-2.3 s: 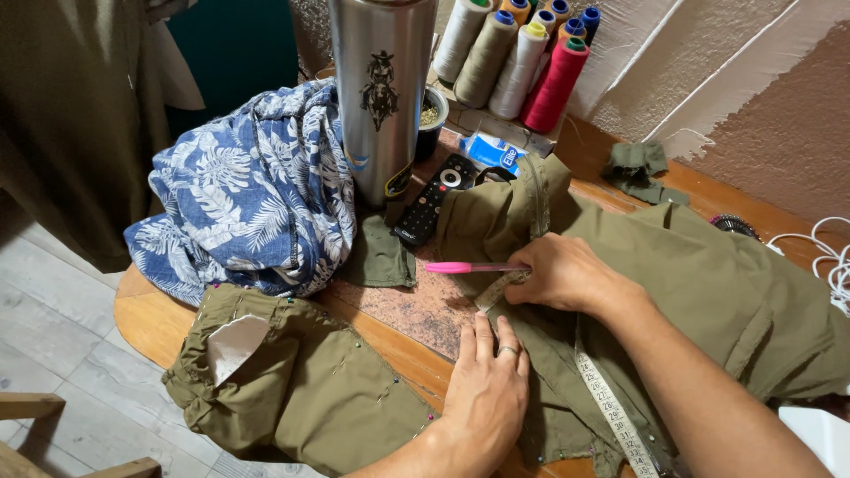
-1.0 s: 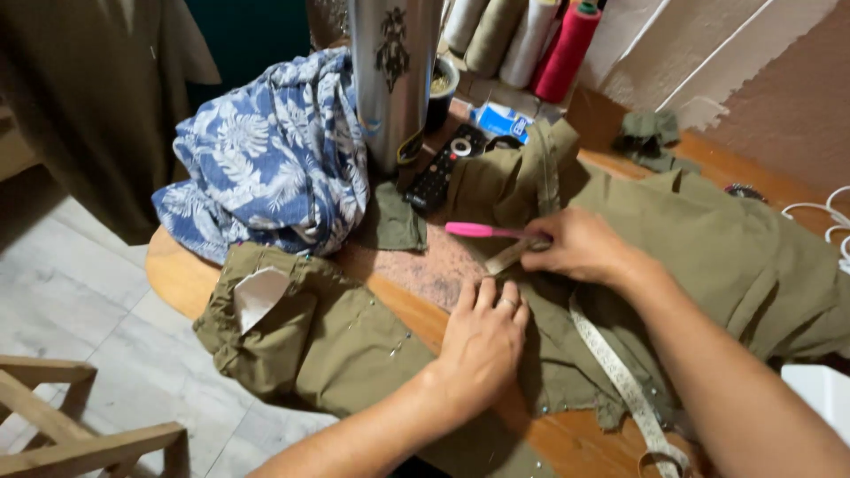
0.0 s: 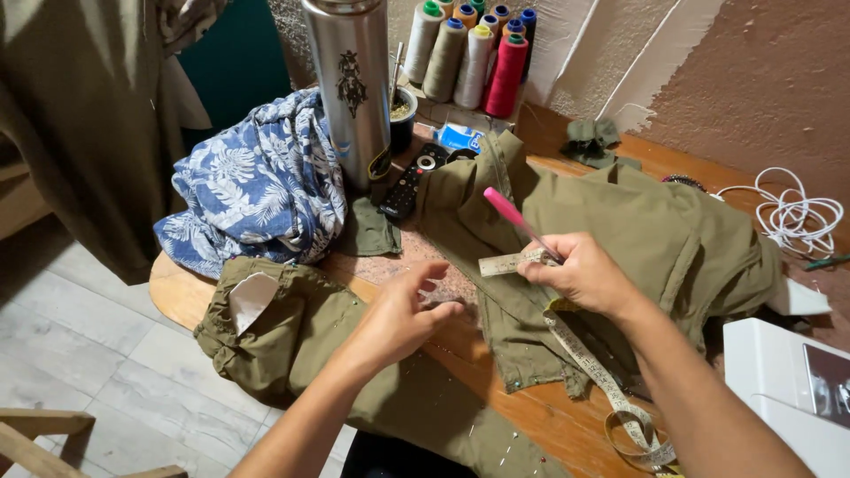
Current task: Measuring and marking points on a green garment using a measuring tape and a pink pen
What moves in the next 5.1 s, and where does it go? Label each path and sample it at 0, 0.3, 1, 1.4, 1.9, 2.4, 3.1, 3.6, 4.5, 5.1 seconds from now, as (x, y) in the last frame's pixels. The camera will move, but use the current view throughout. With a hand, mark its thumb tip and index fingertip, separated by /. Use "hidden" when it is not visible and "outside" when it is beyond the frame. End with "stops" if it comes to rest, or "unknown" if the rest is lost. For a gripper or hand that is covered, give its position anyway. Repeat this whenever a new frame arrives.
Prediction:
pink pen: (522, 226) (518, 226) (427, 298) (457, 285) (465, 310) (465, 308) (610, 335) (656, 340) (648, 339) (650, 331)
white and yellow measuring tape: (584, 358) (590, 361) (438, 331) (459, 322) (466, 344) (470, 339) (579, 343) (604, 339) (595, 343) (601, 339)
left hand: (455, 308)/(447, 266) (439, 314)/(434, 276) (356, 378)/(355, 374) (365, 380)/(361, 377) (467, 361)/(460, 359) (467, 351)/(460, 357) (468, 277)/(463, 286) (495, 262)/(487, 267) (499, 262)/(500, 244) (497, 261)/(497, 246)
right hand: (526, 279)/(524, 272) (515, 277)/(513, 273) (457, 335)/(466, 337) (476, 333)/(479, 332) (478, 355)/(489, 355) (475, 353)/(482, 353) (614, 372)/(623, 371) (661, 379)/(666, 381) (650, 377)/(654, 379) (654, 369)/(659, 368)

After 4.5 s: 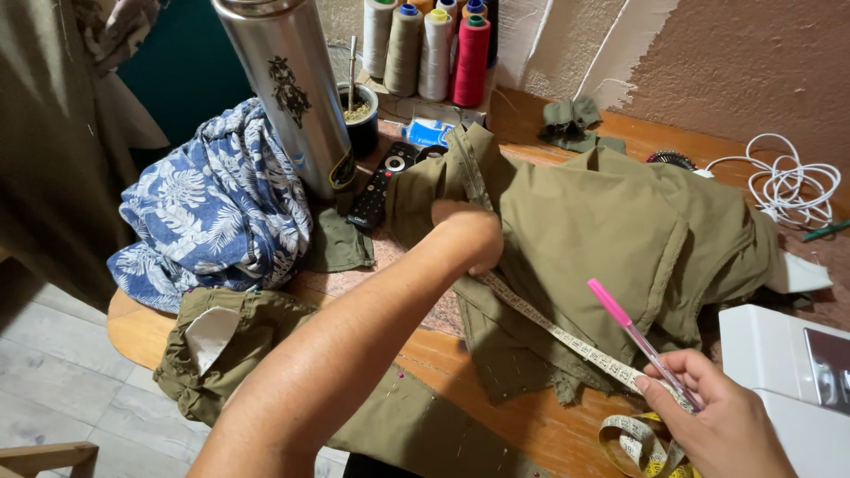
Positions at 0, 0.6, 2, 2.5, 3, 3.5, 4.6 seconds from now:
pink pen: (640, 341) (642, 333) (634, 330) (639, 341) (648, 335) (594, 461) outside
white and yellow measuring tape: (584, 351) (590, 346) (592, 345) (587, 353) (590, 348) (541, 451) outside
left hand: (476, 271)/(477, 249) (473, 270)/(473, 252) (483, 281)/(474, 250) (477, 273)/(479, 256) (479, 269)/(478, 261) (424, 364)/(396, 367) (419, 394)/(411, 395)
right hand: (645, 383)/(650, 384) (648, 376)/(654, 373) (647, 376)/(653, 376) (644, 386)/(651, 383) (650, 380)/(660, 374) outside outside

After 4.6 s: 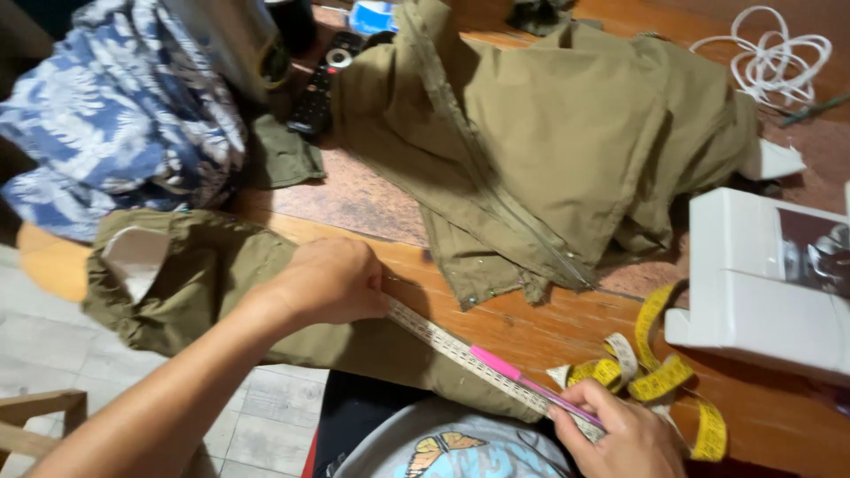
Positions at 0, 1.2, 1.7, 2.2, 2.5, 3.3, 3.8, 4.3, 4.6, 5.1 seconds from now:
pink pen: (534, 386) hidden hidden (564, 212) (420, 210) (409, 224) (436, 206) (424, 287) (420, 277) (357, 235)
white and yellow measuring tape: (505, 384) (443, 347) (431, 344) (398, 328) (387, 323) (393, 323) (392, 325) (412, 323) (407, 322) (360, 279)
left hand: (376, 304)/(369, 306) (377, 288)/(377, 245) (364, 314)/(368, 299) (356, 313)/(359, 296) (365, 317)/(357, 294) (370, 323)/(363, 292) (366, 323)/(364, 294) (359, 314)/(358, 291) (340, 312)/(360, 277) (321, 313)/(311, 286)

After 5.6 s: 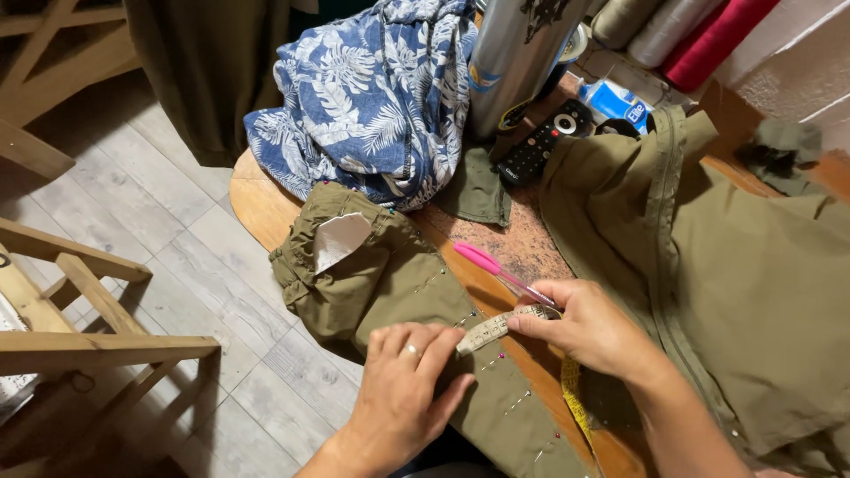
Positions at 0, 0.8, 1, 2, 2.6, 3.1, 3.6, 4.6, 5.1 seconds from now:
pink pen: (507, 276) (544, 267) (704, 217) (643, 191) (628, 187) (624, 187) stops
white and yellow measuring tape: (564, 365) (598, 379) (720, 361) (686, 318) (684, 308) stops
left hand: (471, 375)/(461, 334) (492, 381)/(480, 355) (531, 380)/(519, 358) (593, 341)/(581, 251) (584, 322)/(575, 238) (587, 329)/(585, 244) (591, 331)/(587, 249) (596, 336)/(583, 254) (588, 319)/(567, 234)
right hand: (506, 322)/(523, 329) (544, 317)/(553, 320) (676, 271)/(673, 268) (643, 231)/(646, 233) (636, 225)/(635, 230) stops

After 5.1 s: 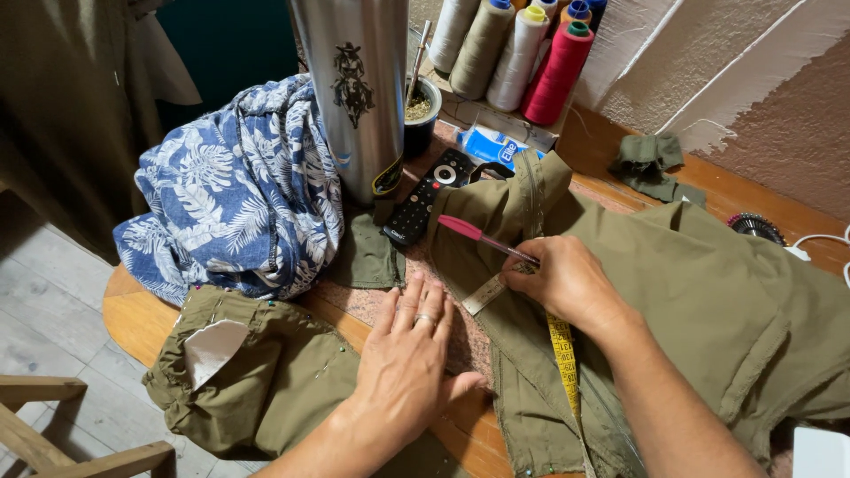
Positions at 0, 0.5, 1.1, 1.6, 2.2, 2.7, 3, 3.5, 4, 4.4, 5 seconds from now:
pink pen: (490, 242) (491, 242) (490, 242) (490, 241) (488, 239) (479, 254) (477, 252) (478, 252) (477, 252) (484, 257) (408, 336)
white and yellow measuring tape: (563, 353) (563, 353) (562, 353) (562, 353) (558, 355) (557, 358) (558, 358) (559, 360) (558, 363) (559, 375) (424, 392)
left hand: (486, 379)/(449, 296) (494, 390)/(472, 311) (495, 390)/(472, 312) (496, 392)/(471, 312) (497, 389)/(471, 311) (495, 391)/(469, 311) (495, 389)/(469, 312) (496, 385)/(470, 310) (481, 309)/(461, 284) (470, 314)/(463, 310) (390, 420)/(386, 411)
right hand: (507, 279)/(509, 278) (507, 279)/(510, 279) (507, 279)/(509, 278) (506, 280)/(508, 278) (500, 294)/(512, 279) (498, 293)/(506, 290) (497, 292)/(506, 289) (497, 292)/(510, 289) (489, 298)/(499, 286) (492, 306)/(503, 297) (422, 403)/(438, 378)

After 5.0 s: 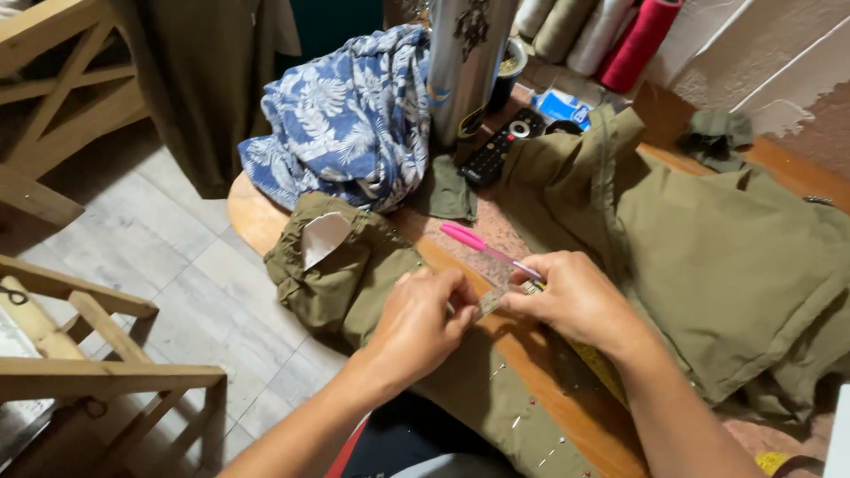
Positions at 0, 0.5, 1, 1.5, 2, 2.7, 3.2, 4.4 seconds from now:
pink pen: (491, 251) (461, 272) (460, 257) (436, 235) (445, 249) (461, 269) stops
white and yellow measuring tape: (502, 296) (477, 313) (467, 301) (448, 276) (459, 292) (480, 309) stops
left hand: (473, 313)/(470, 306) (438, 333)/(438, 328) (437, 320)/(434, 309) (415, 295)/(411, 287) (424, 311)/(422, 302) (442, 332)/(438, 322) stops
right hand: (500, 305)/(512, 291) (474, 323)/(485, 324) (466, 315)/(477, 308) (444, 289)/(456, 283) (452, 302)/(464, 298) (470, 327)/(482, 319) stops

